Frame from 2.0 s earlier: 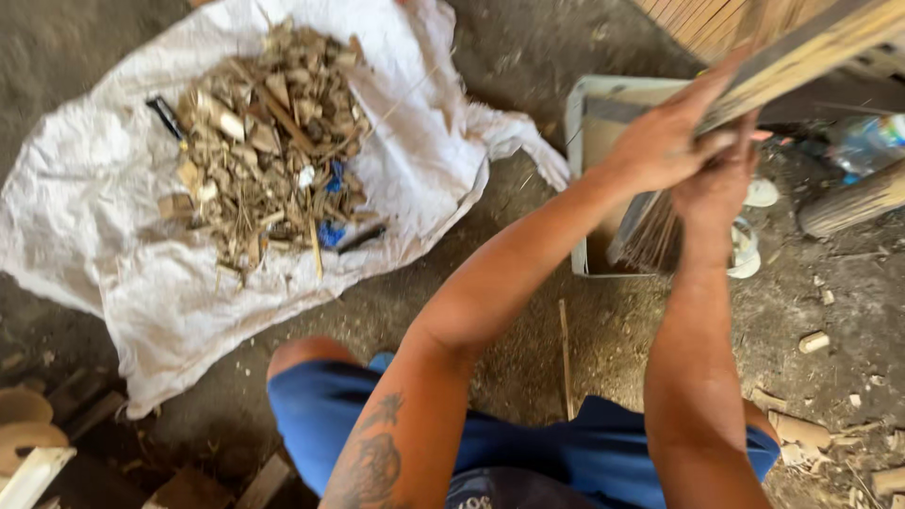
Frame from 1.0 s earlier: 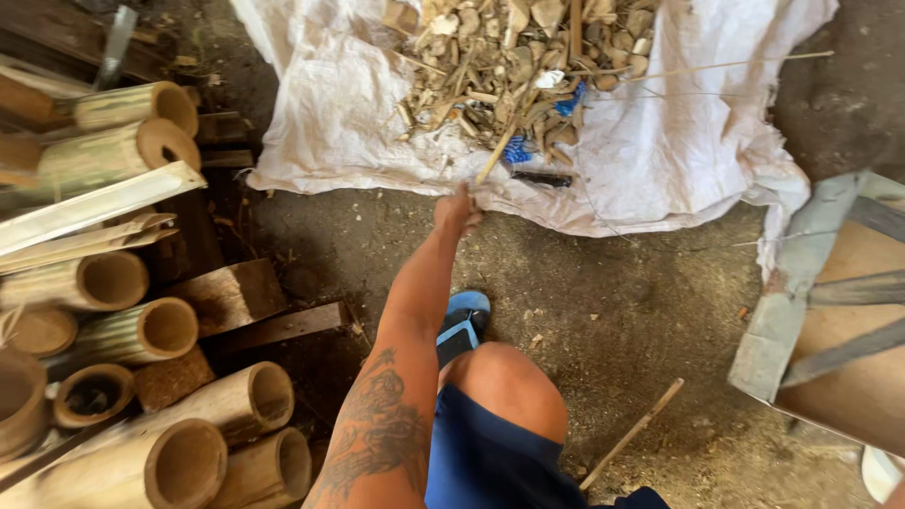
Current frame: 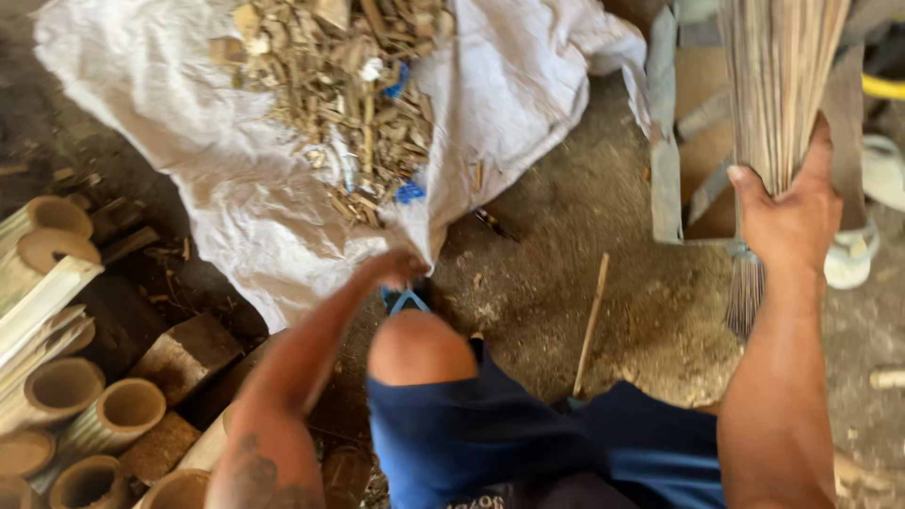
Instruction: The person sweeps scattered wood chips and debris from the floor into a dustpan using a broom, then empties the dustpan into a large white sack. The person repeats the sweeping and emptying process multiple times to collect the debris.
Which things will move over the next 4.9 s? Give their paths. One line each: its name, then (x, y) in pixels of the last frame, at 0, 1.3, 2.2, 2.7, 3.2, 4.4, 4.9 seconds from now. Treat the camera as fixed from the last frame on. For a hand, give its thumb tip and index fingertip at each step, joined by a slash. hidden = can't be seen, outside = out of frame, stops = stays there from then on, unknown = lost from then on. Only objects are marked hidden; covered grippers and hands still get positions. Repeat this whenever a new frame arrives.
stick broom: (775, 106) (744, 179) (763, 182) (737, 161) (743, 389) (822, 95) (789, 89)
long-handled dustpan: (735, 141) (735, 141) (735, 141) (735, 141) (753, 145) (735, 80) (735, 80)
large white sack: (339, 120) (352, 24) stops
thin bamboo stick: (591, 324) (591, 324) (400, 82) (334, 36) stops
black plastic wrapper: (492, 222) (486, 138) (474, 88) stops
left hand: (428, 275)/(429, 273) (482, 151)/(505, 142) (375, 83)/(393, 79) outside outside (483, 189)/(491, 172) (387, 70)/(396, 71)
right hand: (735, 178)/(823, 123) (710, 240)/(811, 215) (718, 236)/(824, 213) (695, 267)/(759, 244) outside/(756, 505) (826, 77)/(900, 48) (768, 71)/(861, 55)

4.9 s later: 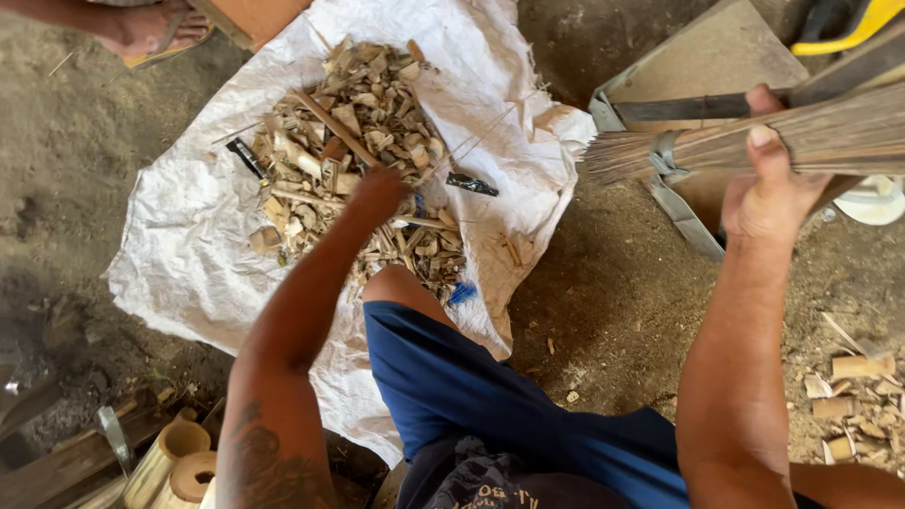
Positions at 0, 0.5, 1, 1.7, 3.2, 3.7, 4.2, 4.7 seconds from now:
stick broom: (778, 141) (838, 153) (817, 350) (745, 312) (690, 178) (710, 156) (751, 293) outside
long-handled dustpan: (700, 120) (700, 120) (805, 148) outside (740, 166) (731, 193) outside outside
left hand: (403, 202)/(409, 199) (626, 119)/(638, 52) outside unknown
right hand: (756, 141)/(825, 94) (722, 153)/(775, 116) (726, 369)/(756, 368) (723, 400)/(711, 391) (693, 203)/(680, 207) (699, 199)/(692, 198) (738, 358)/(730, 355) outside

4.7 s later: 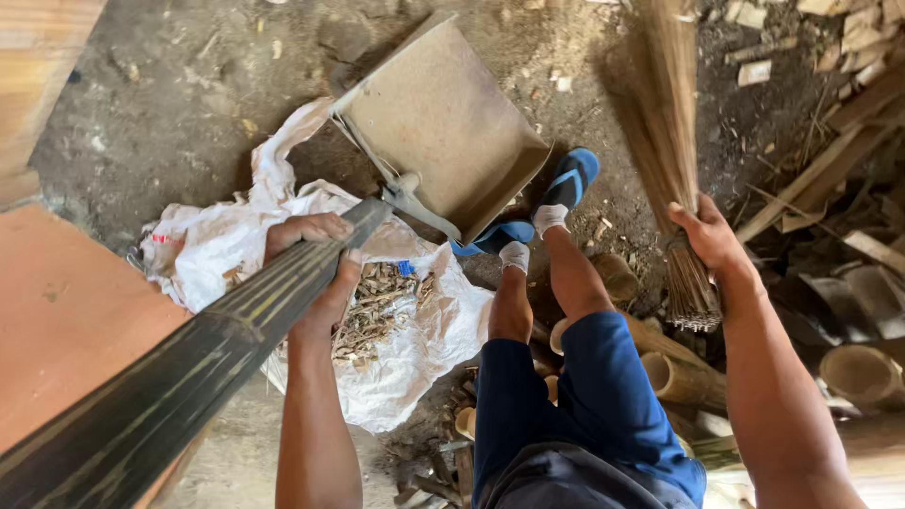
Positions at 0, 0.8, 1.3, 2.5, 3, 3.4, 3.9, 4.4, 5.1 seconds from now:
stick broom: (672, 163) (589, 180) (588, 205) (502, 229) (544, 253) (562, 245) (605, 182) (764, 179) (882, 95)
long-handled dustpan: (441, 134) (474, 96) (475, 117) (487, 127) (548, 131) (562, 135) (550, 134) (592, 89) (624, 37)
left hand: (354, 254)/(316, 237) (396, 159)/(384, 129) (369, 202)/(366, 167) (396, 212)/(407, 175) (414, 164)/(405, 133) (477, 156)/(478, 129) (431, 169)/(404, 146) (480, 144)/(449, 130) (540, 94)/(508, 87)
right hand: (670, 208)/(683, 200) (577, 233)/(600, 210) (572, 266)/(604, 235) (506, 279)/(504, 264) (543, 277)/(535, 270) (538, 261)/(543, 250) (583, 230)/(606, 210) (728, 211)/(733, 210) (850, 139)/(863, 131)

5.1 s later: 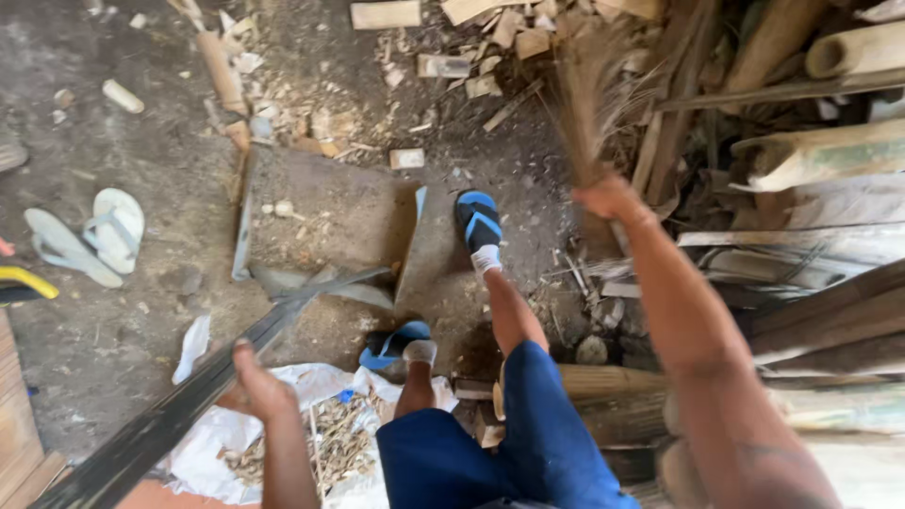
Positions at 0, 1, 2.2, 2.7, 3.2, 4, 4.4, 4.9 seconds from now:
stick broom: (594, 148) (604, 103) (439, 200) (389, 203) (329, 169) (167, 128) (84, 108) (268, 159)
long-handled dustpan: (332, 230) (336, 228) (284, 276) (249, 334) (222, 291) (184, 328) (195, 330) (176, 370)
left hand: (256, 348)/(232, 353) (254, 349)/(227, 354) (259, 404)/(223, 414) (231, 451)/(200, 470) (245, 381)/(228, 401) (236, 438)/(225, 465) (257, 417)/(250, 440) (227, 469)/(219, 500)
right hand: (579, 206)/(606, 177) (608, 171)/(617, 118) (481, 267)/(473, 219) (462, 249)/(461, 207) (401, 202)/(370, 162) (192, 96)/(152, 73) (127, 85)/(95, 74) (338, 175)/(308, 140)

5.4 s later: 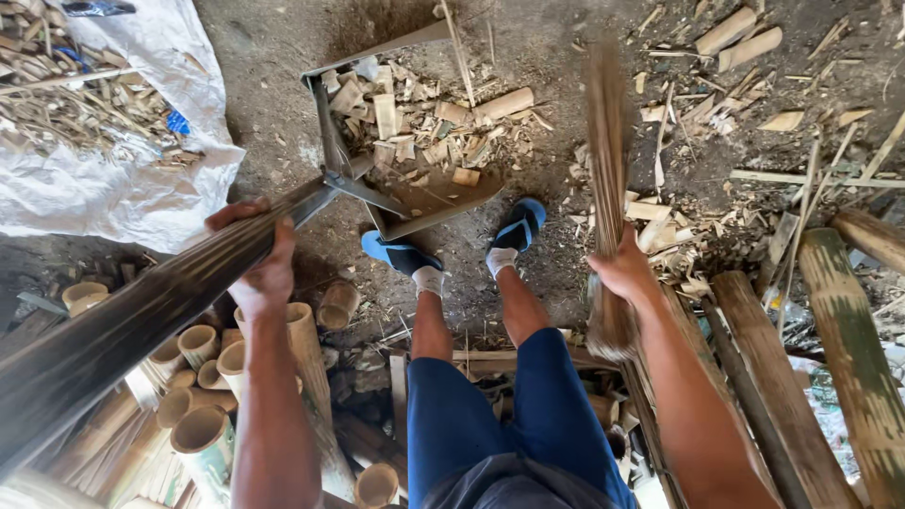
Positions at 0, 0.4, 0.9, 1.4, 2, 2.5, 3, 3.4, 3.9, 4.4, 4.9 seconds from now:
stick broom: (608, 198) (455, 221) (473, 173) (463, 161) (424, 244) (421, 221) (398, 248) (191, 226) outside (16, 88) (195, 147)
long-handled dustpan: (403, 134) (365, 141) (331, 164) (320, 170) (305, 189) (281, 196) (128, 292) outside outside outside outside
left hand: (285, 217)/(248, 209) (306, 215)/(272, 197) (257, 234)/(223, 234) (287, 219)/(249, 212) (227, 276)/(209, 253) (245, 262)/(213, 253) (44, 394)/(22, 390) outside outside outside unknown
right hand: (573, 256)/(589, 230) (463, 279)/(473, 235) (483, 248)/(489, 203) (484, 225)/(492, 176) (427, 295)/(444, 255) (431, 274)/(449, 230) (418, 298)/(423, 236) (239, 287)/(229, 210) (16, 159)/(19, 82) (45, 143)/(53, 60) (214, 232)/(263, 192)

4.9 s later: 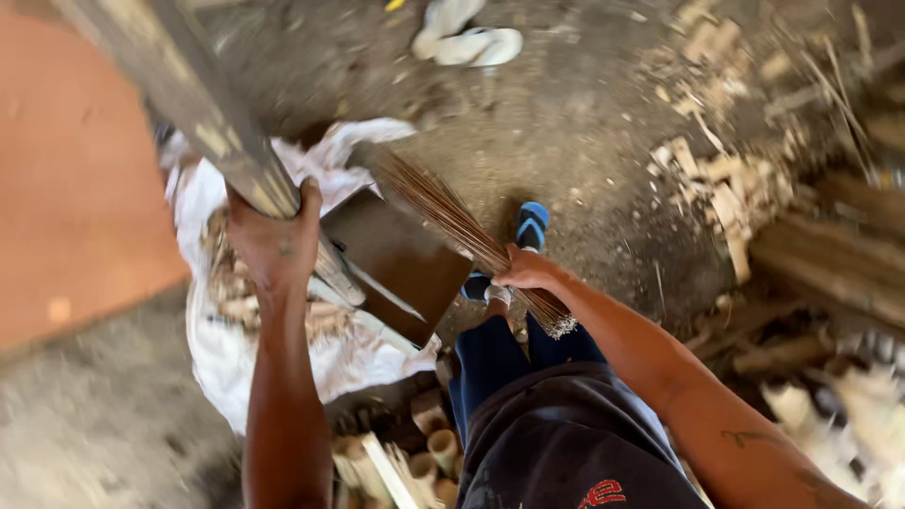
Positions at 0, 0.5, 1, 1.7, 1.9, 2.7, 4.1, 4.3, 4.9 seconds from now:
stick broom: (467, 238) (666, 238) (680, 220) (685, 192) (720, 198) (785, 177) (897, 34) (812, 40) (739, 113)
long-handled dustpan: (389, 269) (751, 124) (814, 113) (761, 117) (740, 115) (748, 110) (749, 72) (746, 73) (744, 85)
left hand: (310, 183)/(259, 167) (726, 91)/(723, 80) (810, 90)/(815, 82) (756, 44)/(763, 25) (729, 58)/(732, 50) (728, 74)/(708, 70) (721, 94)/(716, 88) (713, 104)/(711, 99) (707, 107)/(692, 111)
right hand: (498, 279)/(507, 248) (648, 271)/(662, 273) (667, 245)/(670, 244) (677, 236)/(682, 219) (708, 242)/(721, 227) (780, 224)/(804, 195) outside (831, 87)/(825, 57) (788, 149)/(771, 121)

